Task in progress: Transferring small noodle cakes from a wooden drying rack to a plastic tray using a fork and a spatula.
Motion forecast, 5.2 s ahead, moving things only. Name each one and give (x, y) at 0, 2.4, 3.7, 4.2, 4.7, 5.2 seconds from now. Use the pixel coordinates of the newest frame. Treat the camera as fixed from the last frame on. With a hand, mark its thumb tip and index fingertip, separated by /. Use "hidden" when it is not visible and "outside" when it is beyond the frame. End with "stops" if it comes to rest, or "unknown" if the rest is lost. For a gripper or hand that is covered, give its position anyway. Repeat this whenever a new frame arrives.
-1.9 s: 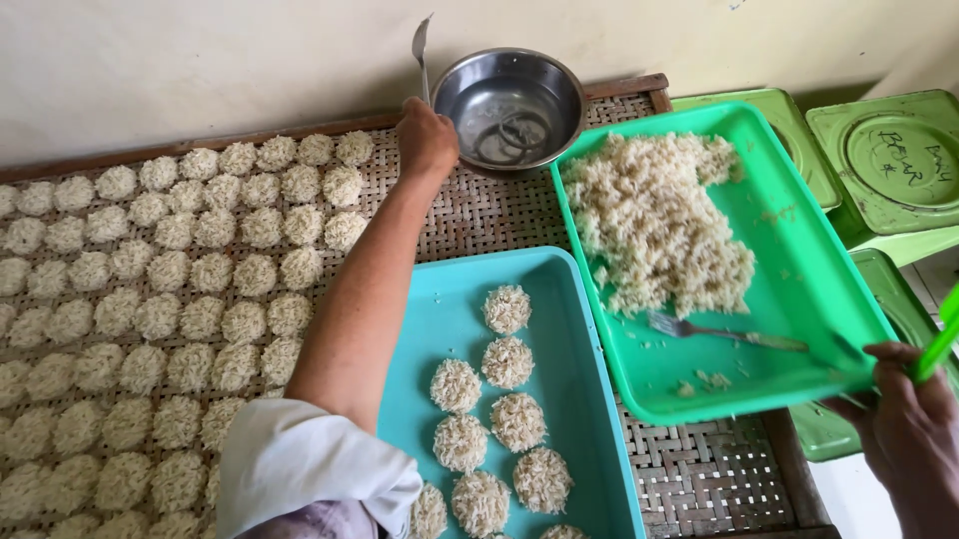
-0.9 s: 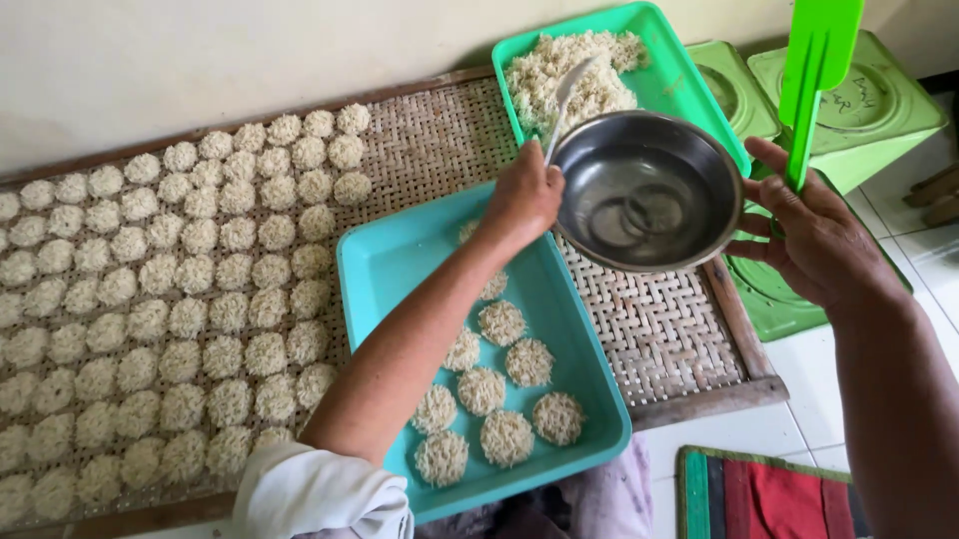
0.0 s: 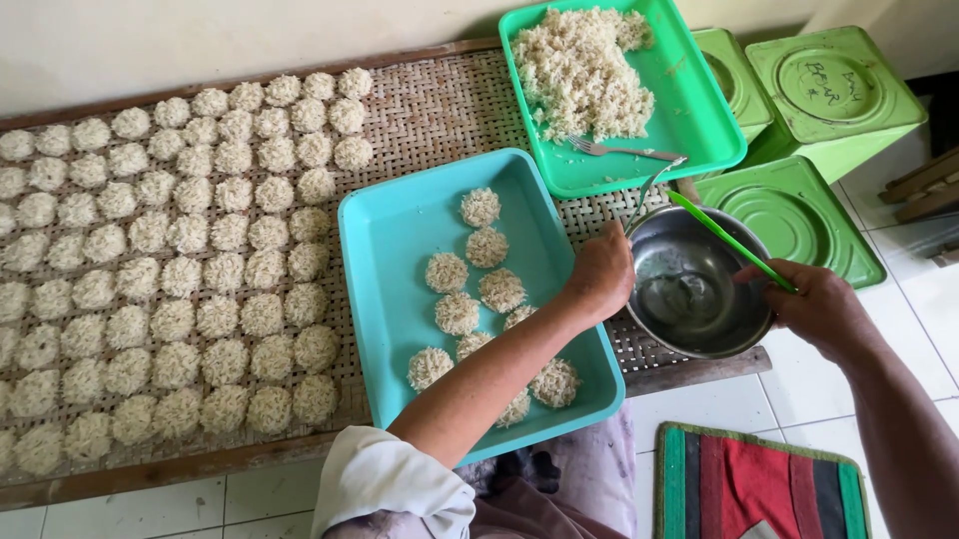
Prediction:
steel bowl: (698, 281) (577, 274) stops
shiny metal fork: (647, 190) (356, 314) (381, 311) (367, 313) stops
green plastic spatula: (727, 240) (666, 249) (472, 297) (492, 344) (455, 340) (460, 275)
turquoise plastic tray: (477, 304) (537, 307) (529, 329) (513, 362) (504, 367) (494, 369)
round white noodle cake: (445, 273) (445, 273) (445, 273) (445, 273) (437, 333) (377, 315)
left hand: (624, 251)/(617, 246) (340, 388)/(339, 356) (377, 357)/(367, 345) (362, 361)/(357, 348) stops
right hand: (768, 298)/(743, 280) (736, 291)/(713, 254) (522, 306)/(503, 286) (577, 331)/(527, 322) (523, 346)/(477, 329) (533, 279)/(487, 260)

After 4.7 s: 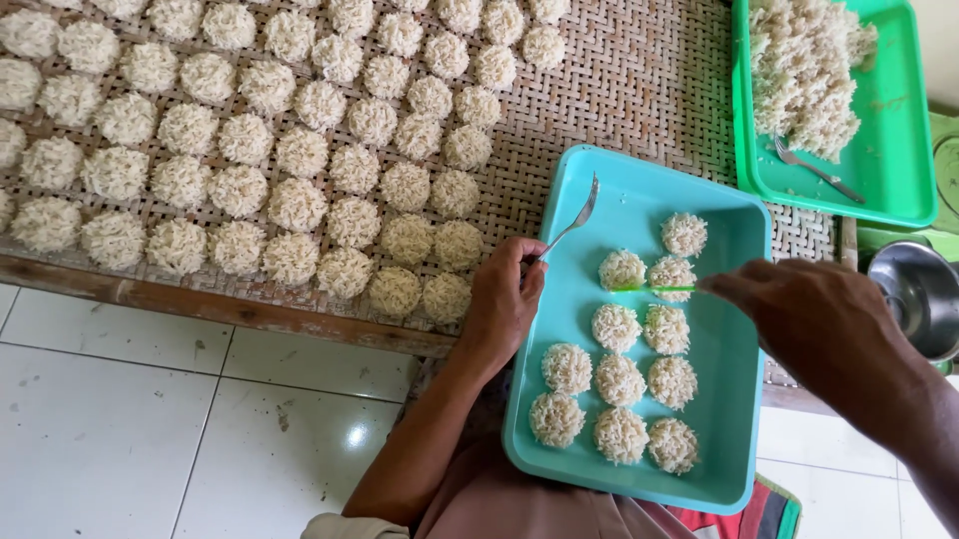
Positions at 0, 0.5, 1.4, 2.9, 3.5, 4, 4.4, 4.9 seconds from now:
shiny metal fork: (572, 223) (574, 222) (567, 236) (566, 242) (563, 243) stops
green plastic spatula: (662, 287) (701, 227) (641, 216) (662, 207) (675, 236) (679, 198) (694, 222) (659, 246)
round white noodle cake: (622, 271) (620, 231) (620, 231) (620, 231) (611, 231) (611, 230) (611, 230) (602, 228)
left hand: (544, 268)/(539, 252) (536, 267)/(534, 255) (531, 271)/(534, 258) (536, 267)/(536, 255) (536, 263)/(537, 252) (532, 264)/(533, 255) (527, 256)/(528, 244) (534, 256)/(534, 247)
right hand: (757, 324)/(705, 288) (805, 265)/(755, 226) (731, 218)/(682, 208) (754, 241)/(713, 209) (743, 247)/(719, 237) (751, 221)/(718, 185) (764, 227)/(737, 207) (721, 274)/(697, 246)

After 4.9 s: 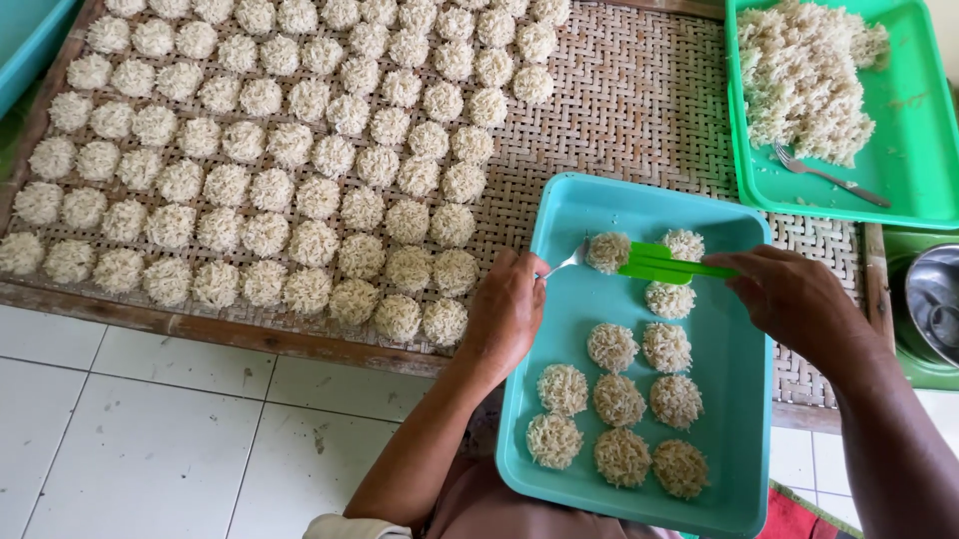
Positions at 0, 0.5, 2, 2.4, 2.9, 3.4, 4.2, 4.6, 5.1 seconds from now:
shiny metal fork: (565, 262) (530, 188) (486, 108) (476, 134) (486, 124) (484, 121) (455, 136) (488, 154) (489, 152)
green plastic spatula: (670, 265) (656, 183) (579, 91) (549, 99) (556, 89) (548, 94) (513, 102) (530, 76) (515, 91)
round white noodle cake: (607, 252) (582, 167) (514, 103) (503, 103) (505, 111) stops
left hand: (539, 284)/(540, 275) (502, 211)/(503, 210) (465, 131)/(471, 133) (454, 154)/(459, 150) (463, 147)/(471, 144) (462, 143)/(472, 135) (434, 160)/(440, 169) (466, 162)/(477, 169) (468, 167)/(478, 166)
right hand: (737, 290)/(709, 263) (720, 210)/(697, 177) (638, 90)/(616, 83) (604, 95)/(591, 86) (614, 89)/(593, 86) (607, 92)/(592, 86) (571, 64)/(551, 73) (582, 45)/(598, 57) (554, 53)/(571, 65)

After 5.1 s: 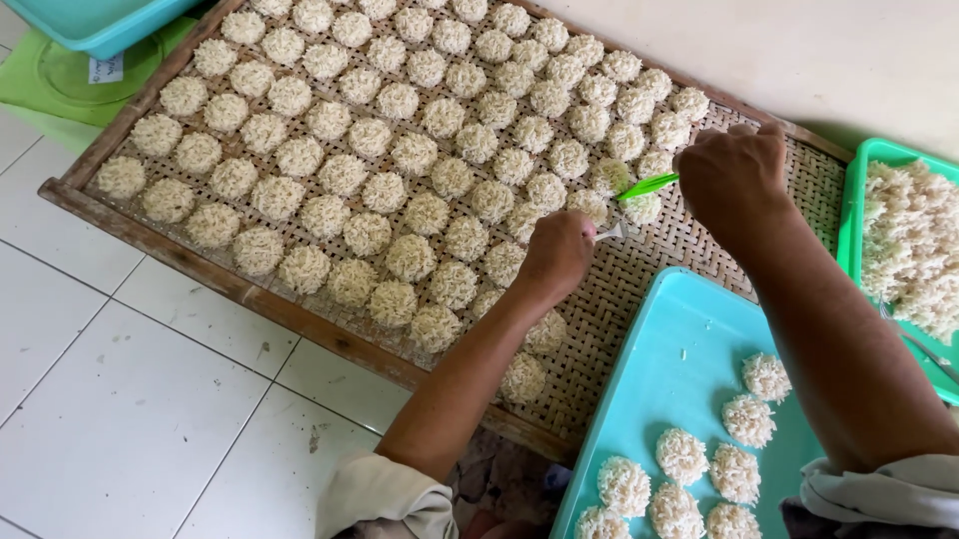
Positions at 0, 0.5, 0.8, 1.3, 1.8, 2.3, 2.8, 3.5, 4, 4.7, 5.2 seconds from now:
shiny metal fork: (608, 234) (611, 228) (616, 235) (647, 350) (623, 347) (636, 334) (640, 336) (683, 356) (703, 360) (718, 364) (725, 365)
green plastic spatula: (647, 186) (676, 180) (760, 226) (770, 424) (731, 429) (839, 442) (804, 418) (865, 405) (815, 367) (830, 392) (845, 388)
turquoise plastic tray: (697, 427) (697, 427) (697, 427) (714, 454) (706, 455) (708, 464) stops
left hand: (584, 240)/(592, 242) (586, 239)/(590, 234) (590, 261)/(593, 242) (596, 376)/(602, 363) (577, 376)/(583, 363) (593, 357)/(599, 347) (595, 359)/(603, 346) (635, 364)/(639, 353) (666, 365)/(672, 356) (682, 374)/(689, 363) (692, 375)/(696, 365)
right hand: (698, 165)/(711, 180) (749, 174)/(715, 174) (855, 251)/(815, 225) (872, 474)/(837, 431) (831, 475)/(792, 430) (947, 504)/(918, 473) (935, 477)/(878, 427) outside/(926, 424) (893, 406)/(869, 375) (945, 460)/(900, 414) (950, 457)/(898, 414)

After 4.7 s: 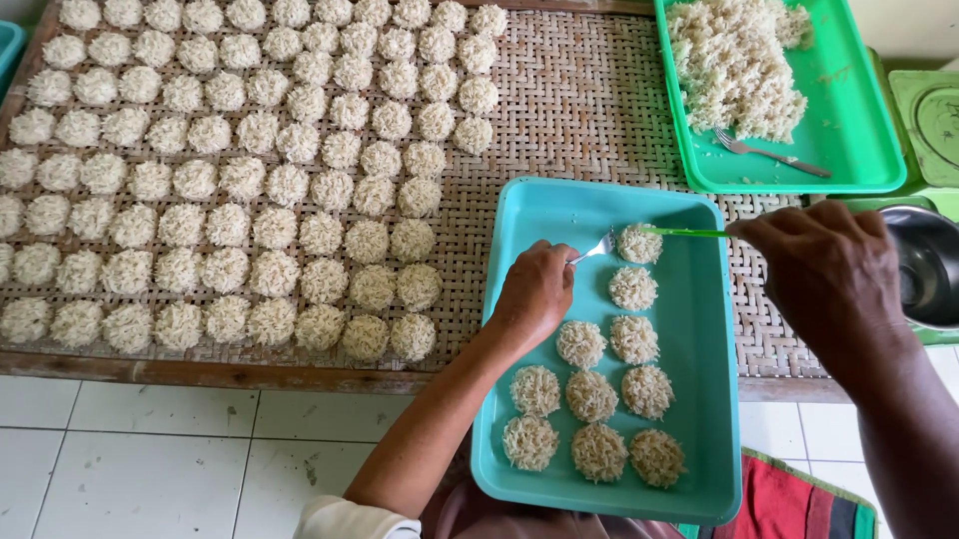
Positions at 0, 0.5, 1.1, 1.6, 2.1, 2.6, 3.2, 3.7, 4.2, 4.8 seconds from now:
shiny metal fork: (593, 250) (599, 248) (577, 228) (538, 204) (532, 203) (562, 218) (573, 247) (569, 242) (565, 232) (554, 241)
green plastic spatula: (683, 232) (694, 223) (700, 227) (708, 235) (693, 222) (652, 207) (656, 216) (642, 213) (678, 217) (646, 212)
round white noodle cake: (638, 244) (638, 242) (641, 245) (641, 245) (619, 229) (626, 232) (607, 228) stops
left hand: (566, 274)/(571, 261) (574, 271)/(578, 259) (542, 251)/(548, 242) (513, 240)/(521, 221) (506, 242)/(512, 224) (529, 249)/(533, 232) (543, 276)/(548, 257) (546, 268)/(548, 254) (544, 253)/(544, 242) (532, 265)/(533, 251)
right hand: (784, 248)/(739, 226) (787, 244)/(740, 225) (789, 233)/(747, 215) (760, 251)/(743, 225) (763, 231)/(734, 209) (744, 212)/(703, 193) (745, 229)/(702, 207) (726, 236)/(687, 201) (762, 229)/(716, 201) (720, 213)/(682, 198)

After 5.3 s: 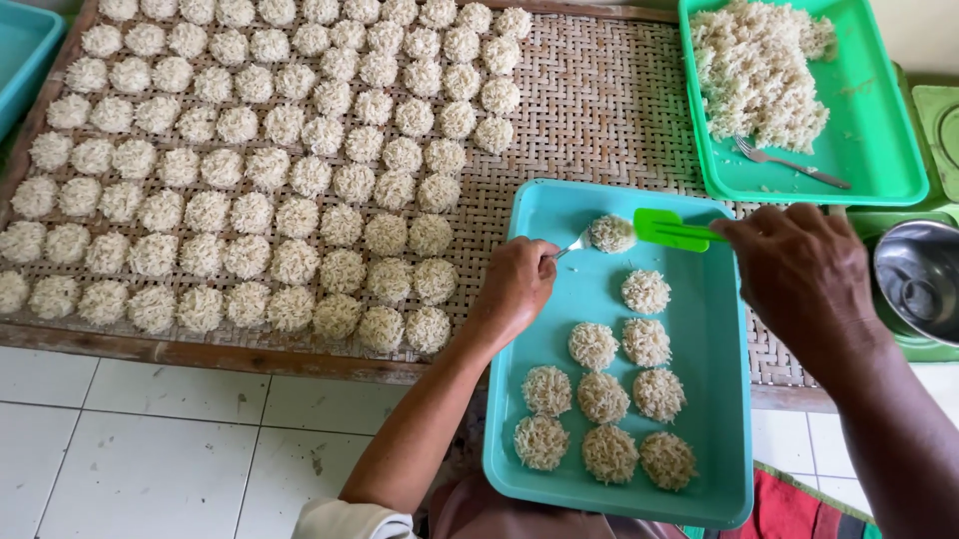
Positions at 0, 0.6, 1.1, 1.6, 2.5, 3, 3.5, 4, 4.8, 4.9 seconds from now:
shiny metal fork: (569, 247) (558, 238) (550, 239) (433, 182) (425, 194) (433, 192) (539, 249) (534, 250) (587, 301) (592, 306)
green plastic spatula: (676, 231) (697, 250) (652, 241) (527, 160) (518, 159) (591, 151) (691, 289) (602, 229) (696, 298) (703, 296)
round white noodle cake: (610, 234) (611, 234) (590, 227) (468, 159) (460, 177) (478, 172) stops
left hand: (552, 269)/(553, 252) (539, 264)/(540, 249) (525, 265)/(527, 249) (419, 212)/(424, 195) (413, 218)/(418, 205) (418, 231)/(418, 215) (510, 285)/(512, 272) (510, 282)/(513, 269) (555, 316)/(554, 305) (559, 320)/(559, 309)
right hand: (748, 249)/(728, 225) (766, 259)/(746, 247) (718, 258)/(696, 233) (581, 160)/(561, 148) (557, 140)/(551, 143) (649, 163)/(634, 142) (759, 311)/(736, 286) (668, 232)/(650, 237) (786, 324)/(743, 295) (789, 322)/(752, 293)

